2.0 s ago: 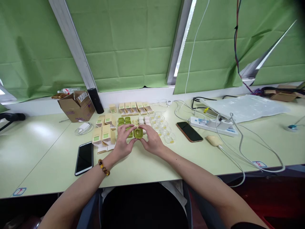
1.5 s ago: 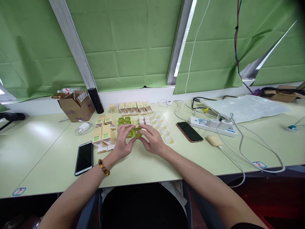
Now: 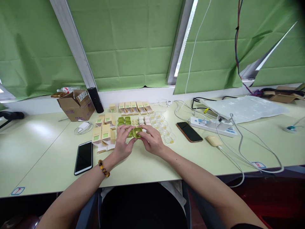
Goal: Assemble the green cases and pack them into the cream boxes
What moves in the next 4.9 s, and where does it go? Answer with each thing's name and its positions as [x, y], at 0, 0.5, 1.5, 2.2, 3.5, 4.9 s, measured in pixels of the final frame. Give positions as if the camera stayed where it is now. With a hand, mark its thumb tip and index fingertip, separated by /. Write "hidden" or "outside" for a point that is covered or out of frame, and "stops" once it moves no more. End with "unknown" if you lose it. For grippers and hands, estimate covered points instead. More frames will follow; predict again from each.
green square case: [137, 133] [137, 133] [128, 126] [127, 128] [135, 132] [132, 129]
white rounded insert: hidden hidden [151, 135] [149, 133] [141, 131] [149, 121]
left hand: [136, 137]/[136, 127] [136, 137]/[136, 127] [131, 131]/[125, 123] [132, 132]/[123, 125] [137, 137]/[136, 127] [135, 134]/[130, 125]
right hand: [141, 136]/[137, 135] [141, 136]/[136, 135] [151, 126]/[150, 125] [151, 136]/[151, 131] [139, 132]/[139, 132] [153, 120]/[148, 123]

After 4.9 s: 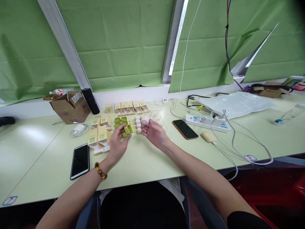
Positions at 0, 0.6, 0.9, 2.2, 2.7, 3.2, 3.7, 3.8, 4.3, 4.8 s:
white rounded insert: [145, 120] [137, 129] [136, 130] [134, 134] [132, 135] [132, 136] hidden hidden hidden [130, 135]
left hand: [131, 135]/[126, 125] [132, 136]/[129, 126] [132, 136]/[130, 126] [134, 138]/[132, 128] stops
right hand: [148, 119]/[144, 123] [136, 131]/[137, 127] [135, 131]/[135, 129] [132, 133]/[133, 136] [134, 139]/[131, 131] [135, 138]/[131, 134] [135, 139]/[130, 134] [135, 139]/[130, 134] [135, 141]/[130, 135] [132, 141]/[129, 129]

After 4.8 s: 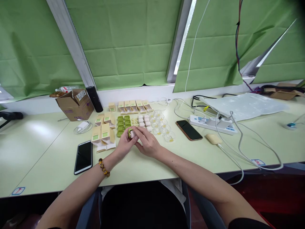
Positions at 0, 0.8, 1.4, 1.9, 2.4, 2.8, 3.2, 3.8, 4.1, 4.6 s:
green square case: [131, 133] [129, 132] [129, 132] [125, 129] stops
white rounded insert: [132, 134] [129, 132] [129, 131] [126, 126] stops
clear plastic lid with yellow sticker: [169, 138] [169, 138] [169, 138] [169, 138] [169, 138] [164, 136] [140, 120] [141, 123] [141, 131] [141, 127]
left hand: [138, 135]/[136, 128] [132, 130]/[134, 128] [132, 131]/[132, 127] [124, 126]/[125, 124] stops
right hand: [135, 140]/[132, 128] [135, 139]/[134, 128] [136, 139]/[134, 129] [142, 134]/[140, 129] [176, 134]/[172, 135] [169, 135]/[168, 138] [144, 120]/[147, 120] [144, 124]/[144, 126] [143, 131]/[140, 131] [143, 131]/[138, 124]

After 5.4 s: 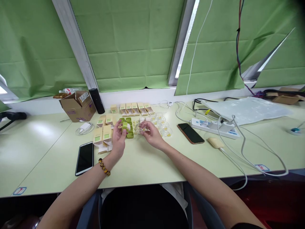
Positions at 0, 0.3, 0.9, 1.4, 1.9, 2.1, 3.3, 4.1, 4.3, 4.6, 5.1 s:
green square case: [125, 127] [127, 128] [134, 130] [136, 131] [138, 130] [140, 128] [138, 130] [139, 139] [140, 139] [143, 141] [143, 141]
clear plastic lid with yellow sticker: [140, 128] [140, 130] [138, 130] [138, 131] [138, 131] [139, 130] [138, 132] [139, 143] [139, 143] [143, 145] [143, 145]
left hand: [126, 129]/[121, 120] [130, 131]/[124, 121] [135, 135]/[130, 123] [137, 136]/[132, 124] [136, 137]/[131, 127] [139, 139]/[134, 130] [137, 136]/[134, 127] [136, 146]/[137, 134] [136, 140]/[134, 127] [121, 118]/[120, 110] [126, 119]/[123, 113]
right hand: [140, 132]/[142, 129] [139, 135]/[141, 127] [135, 138]/[139, 126] [134, 138]/[139, 126] [135, 136]/[141, 124] [136, 135]/[141, 124] [137, 135]/[139, 127] [140, 145]/[136, 134] [144, 144]/[138, 129] [145, 145]/[141, 131] [142, 149]/[141, 132]

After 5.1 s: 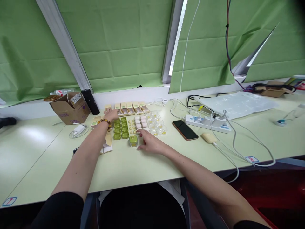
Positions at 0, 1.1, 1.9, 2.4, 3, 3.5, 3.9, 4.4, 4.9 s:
cream box with green label: [118, 107] [117, 101] [128, 113] [141, 116] [125, 127] [112, 132] [119, 129] [121, 124] [127, 124]
left hand: [121, 119]/[118, 113] [117, 113]/[115, 106] [126, 134]/[126, 120] [127, 138]/[125, 129] [124, 130]/[122, 122] [113, 127]/[117, 130] [116, 124]/[120, 125] [120, 127]/[118, 122] unknown
right hand: [138, 149]/[136, 132] [136, 146]/[133, 133] [130, 120]/[136, 111] [147, 121]/[141, 116] [130, 136]/[134, 120] [134, 135]/[131, 127] [134, 134]/[132, 127] [130, 140]/[124, 129] [136, 132]/[130, 124]

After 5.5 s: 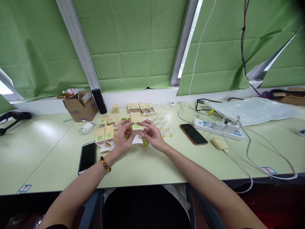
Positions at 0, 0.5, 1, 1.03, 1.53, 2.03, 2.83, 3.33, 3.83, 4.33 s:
cream box with green label: [137, 124] [140, 123] [137, 122] [137, 122] [136, 123] [137, 123] [136, 121] [129, 123] [132, 137] [135, 144]
left hand: [136, 133]/[134, 124] [140, 140]/[136, 120] unknown
right hand: [141, 134]/[138, 124] [141, 130]/[141, 121] [141, 133]/[137, 124] [141, 134]/[137, 124] [139, 135]/[136, 125] [139, 135]/[137, 125] [140, 134]/[136, 126] [139, 141]/[130, 132] [146, 146]/[144, 139] [149, 145]/[147, 139]

